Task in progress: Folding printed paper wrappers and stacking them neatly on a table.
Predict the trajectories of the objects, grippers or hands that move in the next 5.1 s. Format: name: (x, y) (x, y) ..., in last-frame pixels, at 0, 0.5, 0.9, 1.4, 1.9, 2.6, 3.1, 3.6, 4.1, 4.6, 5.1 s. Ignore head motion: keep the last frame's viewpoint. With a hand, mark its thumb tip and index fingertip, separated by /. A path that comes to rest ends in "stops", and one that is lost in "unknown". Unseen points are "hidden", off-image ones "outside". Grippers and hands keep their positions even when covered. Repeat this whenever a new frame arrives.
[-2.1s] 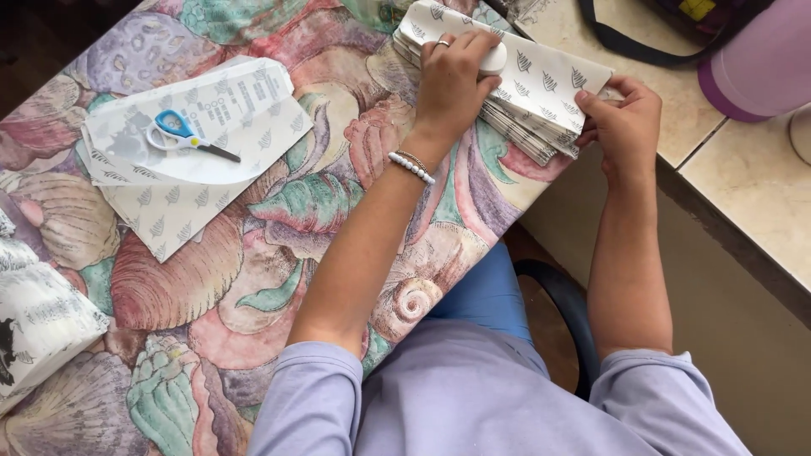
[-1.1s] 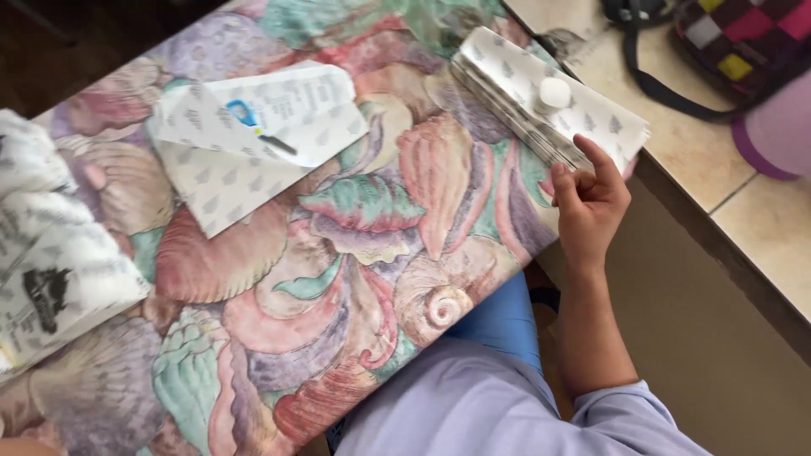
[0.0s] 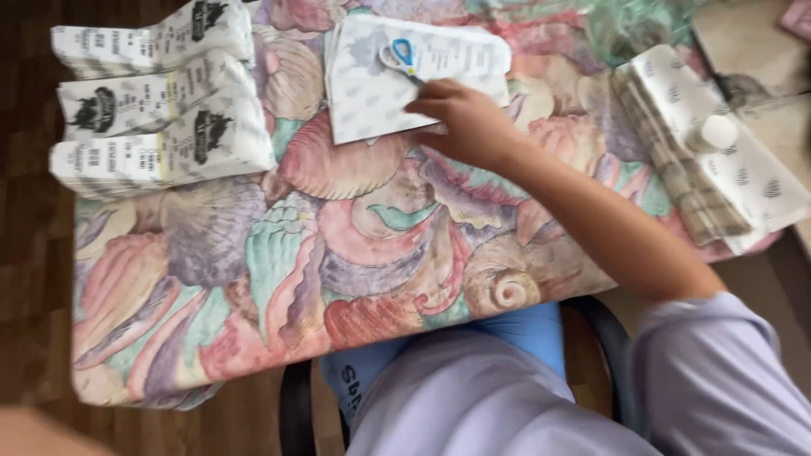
white leaf-printed paper wrapper: (418, 70) (418, 70) (408, 72) (404, 67) (408, 73) (408, 63) (410, 69) (409, 70) (412, 74) (410, 77) (390, 82)
left hand: (326, 148)/(323, 145) (272, 112)/(275, 116) (303, 110)/(302, 116) (345, 130)/(334, 115) (342, 120)/(335, 113) (366, 128)/(336, 94) (353, 131)/(339, 127) (351, 111)/(331, 101) (361, 140)/(354, 114) (347, 116)/(347, 114) (298, 83)/(319, 78)
right hand: (410, 133)/(403, 108) (368, 120)/(374, 122) (376, 103)/(368, 84) (377, 120)/(358, 110) (372, 118)/(370, 116) (378, 96)/(379, 96) (373, 131)/(367, 112) (371, 112)/(377, 111) (383, 90)/(387, 92) (369, 117)/(368, 98) (388, 88)/(396, 32)

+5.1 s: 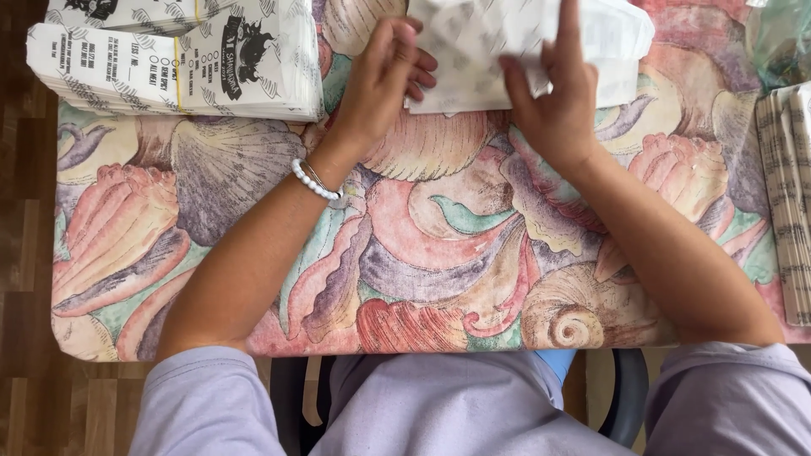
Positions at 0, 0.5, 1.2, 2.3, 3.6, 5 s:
white leaf-printed paper wrapper: (507, 53) (475, 87) (499, 117) (578, 175) (579, 170) (578, 184)
left hand: (409, 34)/(424, 28) (406, 57)/(407, 62) (408, 109)/(371, 81) (486, 152)/(488, 141) (458, 163)/(478, 159) (467, 153)/(474, 160)
right hand: (504, 62)/outside (488, 52)/(487, 25) (583, 144)/(624, 85) (673, 233)/(773, 211) (648, 245)/(757, 227) (637, 235)/(672, 224)

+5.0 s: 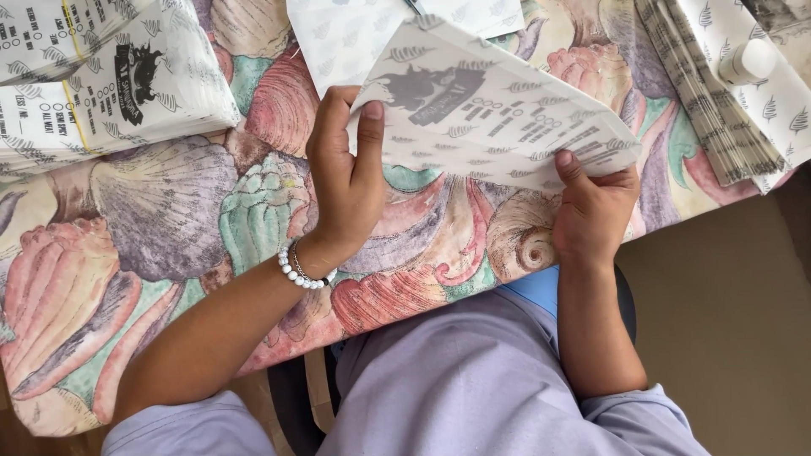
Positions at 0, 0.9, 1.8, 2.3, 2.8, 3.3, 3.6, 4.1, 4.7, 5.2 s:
white leaf-printed paper wrapper: (488, 111) (486, 134) (489, 129) (490, 143) (486, 146) (453, 240) (456, 220) stops
left hand: (370, 105)/(383, 112) (400, 107)/(375, 126) (398, 126)/(377, 113) (397, 141)/(380, 131) (399, 142)/(387, 129) (359, 195)/(327, 141) (384, 151)/(386, 151) (377, 150)/(373, 152) (369, 145)/(365, 157) (351, 153)/(349, 160)
right hand: (561, 147)/(587, 128) (567, 142)/(615, 117) (561, 153)/(600, 139) (575, 170)/(654, 132) (547, 98)/(557, 95) (454, 159)/(451, 152) (445, 144)/(435, 141) (445, 143)/(439, 142) (445, 155)/(425, 148) (447, 157)/(423, 160)

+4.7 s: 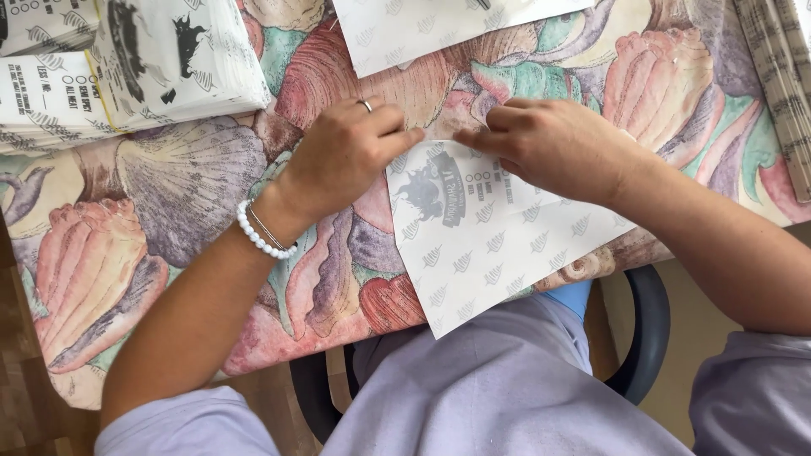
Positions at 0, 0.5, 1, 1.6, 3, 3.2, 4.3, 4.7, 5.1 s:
white leaf-printed paper wrapper: (494, 222) (492, 225) (508, 228) (517, 212) (510, 215) (513, 215) (512, 216) (511, 221) (501, 227)
left hand: (411, 136)/(404, 148) (390, 144)/(387, 151) (428, 177)/(450, 146) (428, 182)/(458, 139) (458, 180)/(490, 137) (463, 178)/(504, 137) (464, 183)/(506, 140) (450, 177)/(480, 144) (455, 183)/(490, 144)
right hand: (494, 151)/(471, 142) (495, 152)/(467, 153) (511, 143)/(456, 145) (597, 146)/(543, 137) (608, 151)/(584, 146) (607, 151)/(582, 143) (560, 149)/(558, 147) (572, 154)/(569, 158) (517, 162)/(514, 156)

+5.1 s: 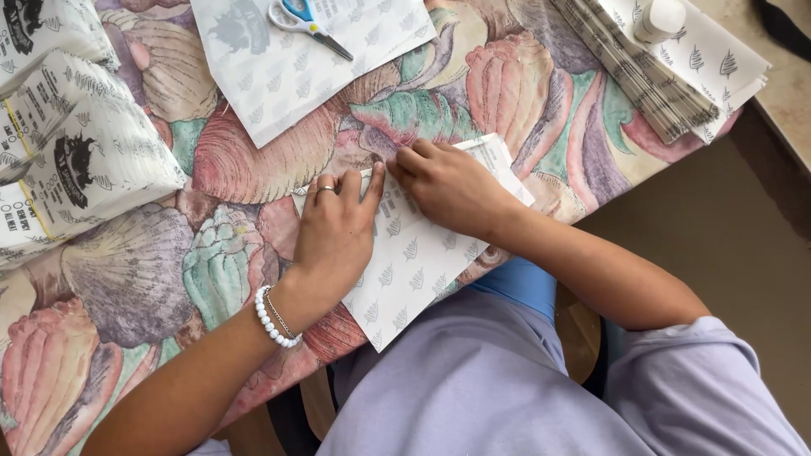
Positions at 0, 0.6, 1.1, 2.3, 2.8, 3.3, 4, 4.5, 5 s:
white leaf-printed paper wrapper: (412, 238) (411, 241) (423, 224) (422, 92) (432, 145) (428, 181) (421, 173) (437, 193) (441, 190)
left hand: (362, 210)/(380, 170) (355, 212)/(376, 173) (380, 185)/(377, 168) (354, 134)/(350, 121) (252, 163)/(280, 123) (323, 176)/(325, 158) (324, 187)/(327, 176) (348, 251)/(354, 243) (349, 249)/(357, 249)
right hand: (404, 178)/(403, 174) (409, 175)/(405, 175) (491, 152)/(495, 159) (473, 122)/(472, 100) (462, 114)/(468, 86) (417, 136)/(420, 121) (396, 252)/(390, 241) (400, 268)/(392, 253) (394, 251)/(393, 250)

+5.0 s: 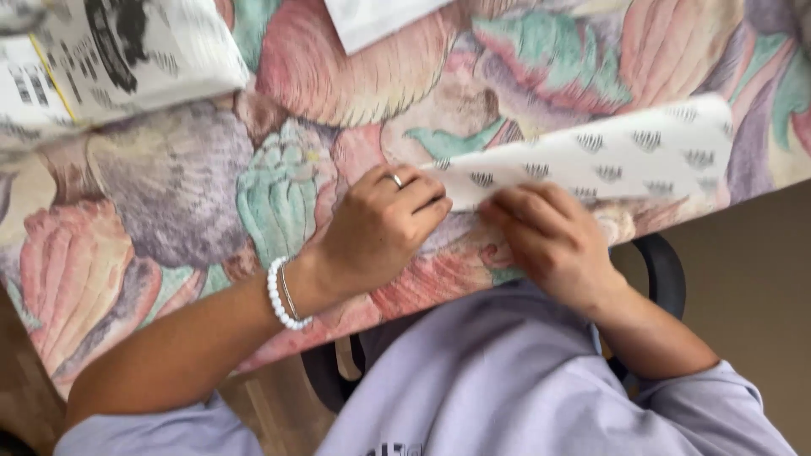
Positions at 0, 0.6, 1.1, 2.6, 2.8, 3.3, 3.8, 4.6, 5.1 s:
white leaf-printed paper wrapper: (577, 162) (568, 165) (561, 169) (576, 166) (570, 167) (578, 166) (576, 166) (571, 162) (560, 163)
left hand: (444, 211)/(448, 210) (440, 215)/(448, 215) (445, 227)/(454, 217) (418, 222)/(478, 186) (412, 214)/(469, 180) (429, 211)/(475, 183) (436, 210)/(478, 191) (452, 215)/(475, 194) (443, 224)/(493, 201)
right hand: (496, 223)/(490, 220) (548, 212)/(540, 208) (580, 213)/(570, 209) (547, 219)/(538, 205) (542, 217)/(533, 203) (542, 217)/(535, 206) (584, 214)/(569, 199) (495, 197)/(490, 157) (553, 161)/(551, 134)

